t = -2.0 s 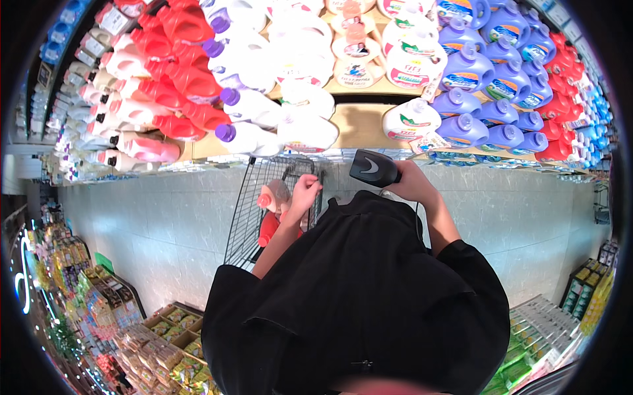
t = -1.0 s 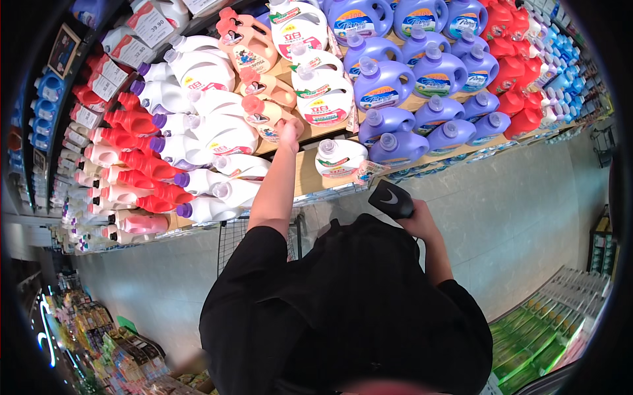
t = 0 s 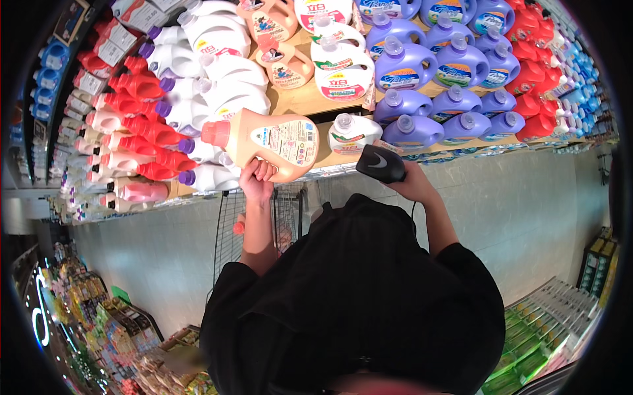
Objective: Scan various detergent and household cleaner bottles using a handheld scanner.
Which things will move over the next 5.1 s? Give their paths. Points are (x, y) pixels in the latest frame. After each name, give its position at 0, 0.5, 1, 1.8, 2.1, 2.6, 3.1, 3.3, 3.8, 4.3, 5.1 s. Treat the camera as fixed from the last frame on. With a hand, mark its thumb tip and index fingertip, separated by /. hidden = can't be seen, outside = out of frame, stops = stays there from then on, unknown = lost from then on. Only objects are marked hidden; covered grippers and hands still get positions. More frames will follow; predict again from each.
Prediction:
black handheld barcode scanner: (380, 164) (341, 159) (321, 180) (317, 228) (321, 239) (317, 235) (303, 227) (299, 224) (312, 202) (369, 179) (404, 166)
peach detergent bottle with pink cap: (269, 144) (250, 175) (215, 210) (256, 210) (266, 209) (277, 213) (263, 218) (267, 219) (262, 223) stops
left hand: (254, 160)/(253, 172) (242, 200)/(245, 211) (226, 222)/(229, 229) (267, 213)/(269, 214) (276, 211)/(278, 212) (288, 217)/(290, 218) (267, 223)/(261, 220) (269, 228)/(263, 221) (284, 214)/(284, 215) (291, 90)/(292, 87) (296, 74)/(295, 75)
right hand: (385, 185)/(382, 168) (355, 177)/(348, 161) (333, 197)/(326, 181) (323, 242)/(319, 230) (325, 252)/(322, 240) (322, 248)/(319, 237) (312, 240)/(306, 227) (309, 238)/(302, 224) (320, 219)/(321, 205) (375, 197)/(374, 183) (408, 186)/(408, 171)

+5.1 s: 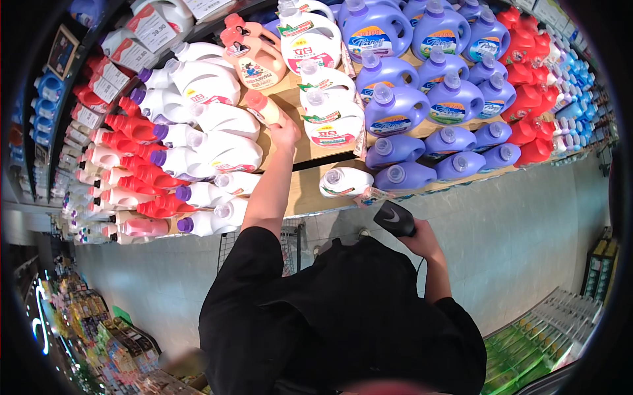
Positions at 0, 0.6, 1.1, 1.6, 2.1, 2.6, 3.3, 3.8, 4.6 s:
black handheld barcode scanner: (395, 218) (383, 219) (368, 212) (342, 211) (298, 239) (297, 262) (315, 280) (309, 279) (306, 278)
black wire shopping cart: (237, 249) (237, 249) (237, 249) (237, 249) (237, 249) (237, 249) (237, 249) (237, 249) (236, 295)
peach detergent bottle with pink cap: (269, 113) (287, 154) (270, 206) (257, 228) (227, 263) (240, 248) (259, 242) (269, 240) (280, 247)
left hand: (291, 119)/(290, 120) (287, 166)/(287, 164) (257, 228)/(255, 238) (259, 254)/(259, 258) (227, 261)/(226, 260) (251, 250)/(244, 246) (264, 237)/(260, 235) (274, 233)/(273, 233) (283, 271)/(280, 274)
right hand: (397, 237)/(398, 223) (389, 237)/(389, 224) (376, 228)/(371, 211) (349, 230)/(343, 215) (307, 252)/(301, 240) (302, 275)/(298, 263) (317, 294)/(315, 283) (312, 294)/(308, 283) (315, 292)/(309, 280)

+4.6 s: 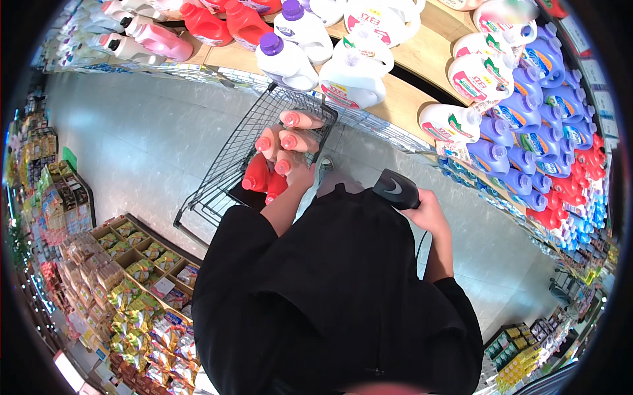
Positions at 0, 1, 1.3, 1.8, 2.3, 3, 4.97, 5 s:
black handheld barcode scanner: (397, 190) (421, 230) (412, 226) (410, 222) (407, 211) (336, 167) (267, 124) (265, 120)
black wire shopping cart: (252, 170) (261, 179) (265, 189) (266, 191) (254, 188) (215, 172) (169, 140) (168, 140)
left hand: (313, 165)/(303, 166) (303, 196)/(303, 197) (306, 205)/(308, 207) (312, 213)/(309, 212) (299, 209)/(298, 210) (263, 194)/(263, 194) (209, 156)/(197, 148) (213, 156)/(203, 149)
right hand: (400, 210)/(399, 193) (420, 249)/(421, 233) (414, 243)/(415, 228) (414, 239)/(414, 225) (412, 228)/(412, 214) (345, 185)/(346, 172) (278, 140)/(276, 125) (276, 136)/(274, 122)

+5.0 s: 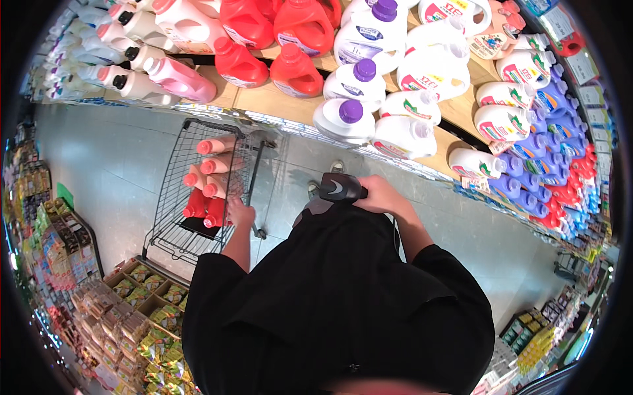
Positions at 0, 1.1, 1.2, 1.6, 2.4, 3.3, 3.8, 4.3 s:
black handheld barcode scanner: (341, 188) (270, 166) (260, 169) (234, 170) (231, 185) (255, 162) (323, 158) (321, 151)
black wire shopping cart: (198, 194) (199, 164) stops
red detergent bottle: (197, 203) (197, 203) (197, 203) (196, 207) (202, 200) (176, 185) (222, 130) (230, 119)
left hand: (251, 207)/(237, 199) (256, 171)/(257, 171) (247, 173)/(248, 173) (208, 217)/(211, 216) (213, 208)/(210, 206) (160, 196)/(163, 202) (189, 156)/(190, 157) (206, 141)/(205, 143)
right hand: (356, 204)/(350, 188) (277, 182)/(275, 169) (267, 185)/(266, 171) (239, 185)/(238, 172) (234, 194)/(233, 184) (260, 181)/(261, 165) (321, 180)/(324, 162) (323, 174)/(324, 156)

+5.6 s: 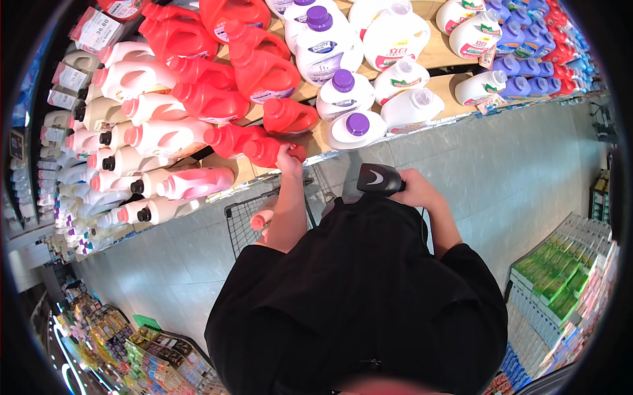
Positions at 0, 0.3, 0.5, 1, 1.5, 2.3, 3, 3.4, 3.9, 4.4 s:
black handheld barcode scanner: (380, 179) (392, 171) (394, 174) (388, 170) (373, 181) (374, 181) (375, 183) (376, 182) (368, 203) (334, 221)
red detergent bottle: (274, 153) (270, 154) (269, 155) (275, 154) (277, 152) (281, 153) (293, 149) (297, 148) stops
left hand: (287, 144)/(287, 145) (284, 143)/(284, 144) (288, 142)/(285, 142) (263, 151)/(244, 168) (268, 145)/(253, 146) (276, 144)/(254, 147) (292, 139)/(265, 147) (295, 137)/(270, 148) (315, 195)/(300, 195) (322, 238)/(321, 239)
right hand: (391, 197)/(383, 182) (403, 187)/(395, 173) (407, 188)/(399, 175) (405, 182)/(396, 168) (394, 189)/(381, 177) (393, 189)/(381, 179) (394, 191)/(383, 181) (395, 191)/(386, 181) (389, 206)/(374, 198) (348, 223)/(337, 215)

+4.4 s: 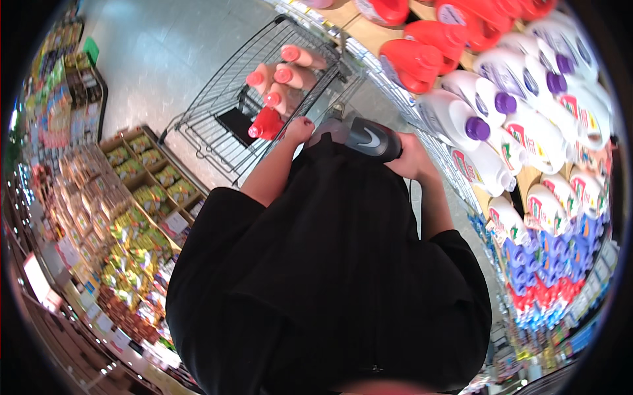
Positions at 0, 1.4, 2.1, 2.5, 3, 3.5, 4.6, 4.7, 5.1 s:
black handheld barcode scanner: (373, 140) (312, 124) (359, 104) (424, 124) (451, 147) (431, 144) (411, 150) (411, 150) (409, 140)
red detergent bottle: (266, 123) (261, 115) (252, 80) (349, 42) (409, 67) (344, 38) (343, 9) stops
left hand: (313, 127)/(309, 126) (268, 117)/(270, 122) (235, 79)/(240, 93) (289, 40)/(300, 56) (335, 32)/(346, 55) (301, 22)/(310, 36) (332, 22)/(330, 23) (331, 23)/(329, 24) (339, 29)/(340, 28)
right hand: (381, 157)/(380, 141) (324, 135)/(320, 121) (363, 126)/(366, 110) (413, 143)/(424, 129) (436, 161)/(446, 150) (418, 159)/(427, 148) (398, 168)/(409, 152) (399, 167)/(409, 151) (396, 160)/(406, 144)

